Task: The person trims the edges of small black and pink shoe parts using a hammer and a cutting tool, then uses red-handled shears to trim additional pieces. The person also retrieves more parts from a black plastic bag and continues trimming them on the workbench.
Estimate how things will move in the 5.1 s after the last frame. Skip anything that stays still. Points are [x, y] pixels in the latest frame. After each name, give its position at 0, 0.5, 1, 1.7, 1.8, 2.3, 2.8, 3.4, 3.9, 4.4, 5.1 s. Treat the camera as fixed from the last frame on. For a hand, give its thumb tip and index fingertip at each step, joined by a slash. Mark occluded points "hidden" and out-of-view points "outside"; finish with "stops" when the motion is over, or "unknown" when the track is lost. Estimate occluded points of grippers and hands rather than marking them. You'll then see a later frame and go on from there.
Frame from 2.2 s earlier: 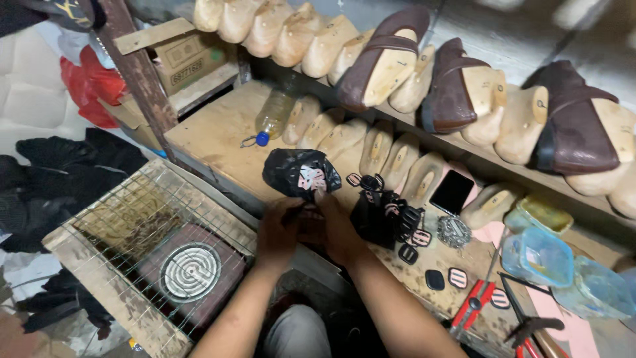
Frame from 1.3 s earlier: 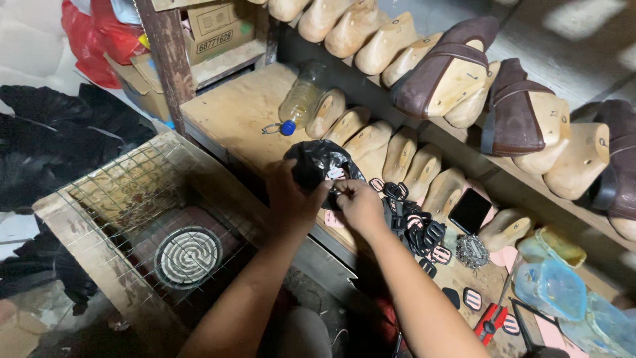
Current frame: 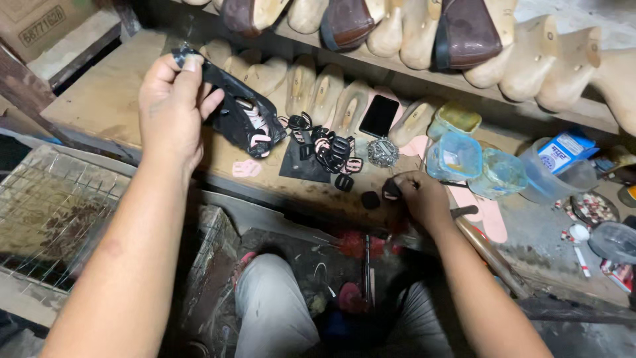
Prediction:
black plastic bag of shoe parts: [238, 114] [215, 158] [195, 242] [266, 252] [275, 253] [253, 279] [270, 296] [264, 311] [244, 315] [260, 312] [279, 288]
small bunch of black and pink shoe parts: [394, 189] [404, 197] stops
left hand: [194, 61]/[198, 64] [133, 97]/[143, 99] [127, 223]/[144, 212] [236, 242]/[248, 242] [226, 254]/[237, 253] [198, 300]/[210, 297] [245, 312]/[249, 309] [228, 343]/[223, 327] [223, 355]/[219, 348] [238, 346]/[232, 335] [233, 332]/[228, 321]
right hand: [400, 181]/[400, 180] [349, 179]/[351, 172] [243, 180]/[233, 170] [290, 237]/[279, 223] [307, 232]/[299, 219] [282, 278]/[284, 279] [301, 259]/[296, 269] [319, 305]/[313, 287] [267, 322]/[260, 314] [286, 310]/[269, 299] [260, 328]/[260, 323]

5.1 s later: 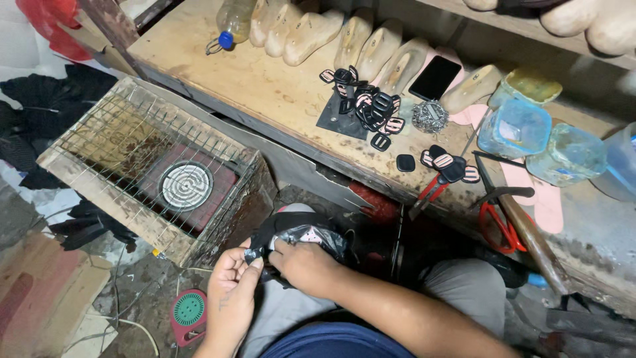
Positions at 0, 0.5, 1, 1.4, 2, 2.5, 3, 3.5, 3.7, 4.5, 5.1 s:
black plastic bag of shoe parts: [303, 235] [280, 242] [297, 247] [277, 242] [290, 255] [283, 257] [287, 254] [284, 246] [279, 243] [290, 255] [278, 253]
small black and pink shoe part: hidden hidden [381, 186] [404, 154] stops
left hand: [257, 263]/[254, 253] [250, 255]/[249, 251] [257, 248]/[254, 242] [250, 252]/[250, 249] [264, 253]/[242, 239] [260, 241]/[267, 241] [259, 242]/[259, 226] [297, 268]/[250, 225] [277, 256]/[236, 226] [266, 273]/[261, 245] [272, 261]/[269, 247]
right hand: [282, 268]/[283, 264] [297, 256]/[298, 250] [376, 202]/[371, 196] [288, 265]/[271, 248] [306, 255]/[305, 229] [301, 237]/[297, 234] [311, 235]/[308, 224] [302, 265]/[300, 247] [315, 251]/[312, 244] [335, 266]/[324, 255] [309, 273]/[300, 262]

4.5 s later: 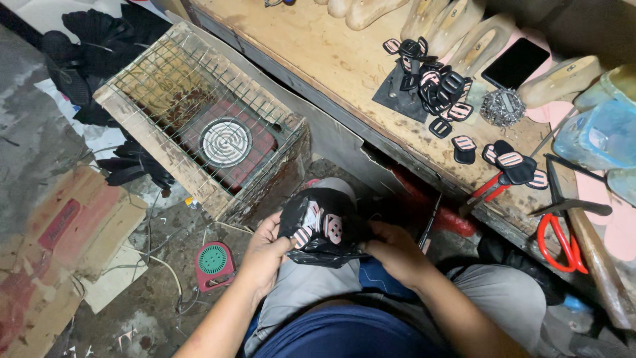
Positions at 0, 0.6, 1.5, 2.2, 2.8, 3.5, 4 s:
small bunch of black and pink shoe parts: hidden hidden [323, 231] [375, 183] [489, 160] stops
left hand: [295, 241]/[292, 213] [302, 231]/[301, 217] [289, 231]/[287, 213] [284, 234]/[280, 213] [314, 222]/[304, 204] [298, 209]/[304, 201] [293, 220]/[299, 208]
right hand: [364, 247]/[353, 234] [339, 250]/[332, 237] [334, 226]/[328, 215] [385, 188]/[387, 175] [361, 223]/[376, 183] [349, 219]/[348, 203] [356, 208]/[351, 201]

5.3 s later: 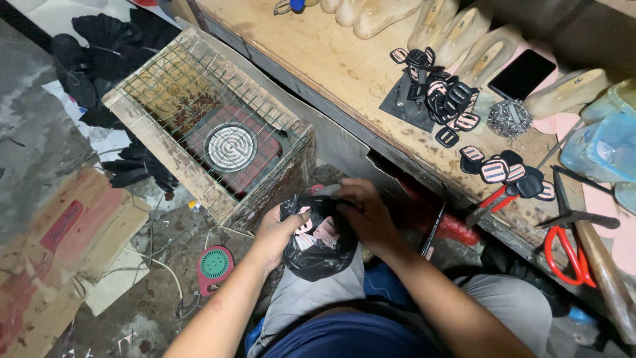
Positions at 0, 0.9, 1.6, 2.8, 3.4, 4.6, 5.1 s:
black plastic bag of shoe parts: [318, 237] [311, 244] [311, 249] [318, 243] [320, 245] [316, 231] [318, 236]
small black and pink shoe part: hidden hidden [309, 237] [347, 194] [505, 143] stops
left hand: [305, 217]/[310, 209] [297, 215]/[297, 211] [301, 223]/[298, 212] [300, 227]/[299, 208] [299, 224]/[300, 212] [307, 228]/[302, 207] [299, 253]/[293, 219]
right hand: [343, 211]/[339, 200] [319, 232]/[327, 221] [317, 233]/[324, 222] [358, 197]/[364, 195] [403, 190]/[414, 173] [355, 229]/[355, 213] [357, 247]/[354, 241]

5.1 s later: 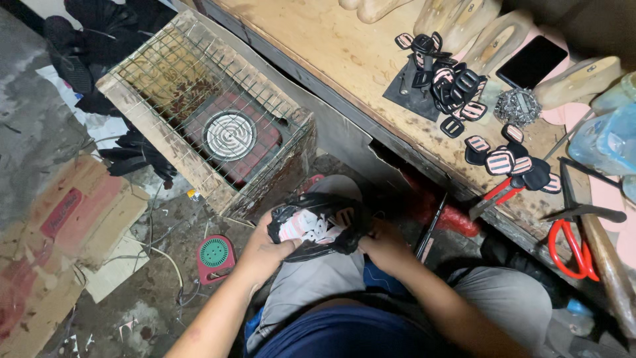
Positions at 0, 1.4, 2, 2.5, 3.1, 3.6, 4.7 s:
black plastic bag of shoe parts: [318, 227] [322, 225] [332, 208] [324, 224] [328, 229] [317, 229] [331, 236]
left hand: [299, 243]/[293, 209] [287, 240]/[275, 206] [274, 213]/[283, 216] [273, 232]/[266, 213] [307, 213]/[312, 177] [273, 200]/[275, 189] [342, 271]/[355, 221]
right hand: [357, 238]/[354, 232] [381, 226]/[372, 221] [390, 205]/[377, 200] [381, 207]/[372, 197] [331, 192]/[328, 174] [355, 209]/[342, 187] [358, 283]/[351, 246]

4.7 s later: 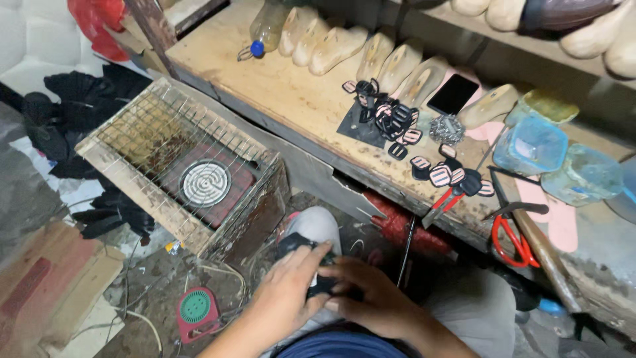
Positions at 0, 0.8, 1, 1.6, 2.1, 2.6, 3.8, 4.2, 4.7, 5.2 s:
black plastic bag of shoe parts: [303, 261] [278, 55] [273, 55] stops
red-handled shears: [444, 204] [444, 204] [444, 204] [444, 204] [457, 195] [452, 203] [425, 172] [426, 173] [409, 183] [416, 167]
small black and pink shoe part: [420, 163] [420, 163] [420, 163] [394, 176] [375, 186] [388, 172] [390, 172] [389, 171] [380, 173] [385, 172]
left hand: [319, 294]/[324, 244] [297, 106]/[296, 90] [377, 168]/[383, 159] [398, 158]/[404, 149] [378, 191]/[374, 186] [383, 185]/[385, 171] [380, 184]/[382, 177] [381, 182]/[381, 177] [380, 183]/[379, 177] [382, 182]/[380, 170]
right hand: [336, 305]/[326, 271] [412, 292]/[407, 280] [419, 281]/[414, 271] [428, 234]/[429, 227] [443, 209]/[435, 206] [419, 205]/[423, 197] [400, 179]/[396, 173] [398, 176]/[398, 167] [390, 186]/[389, 172] [394, 178]/[392, 173]

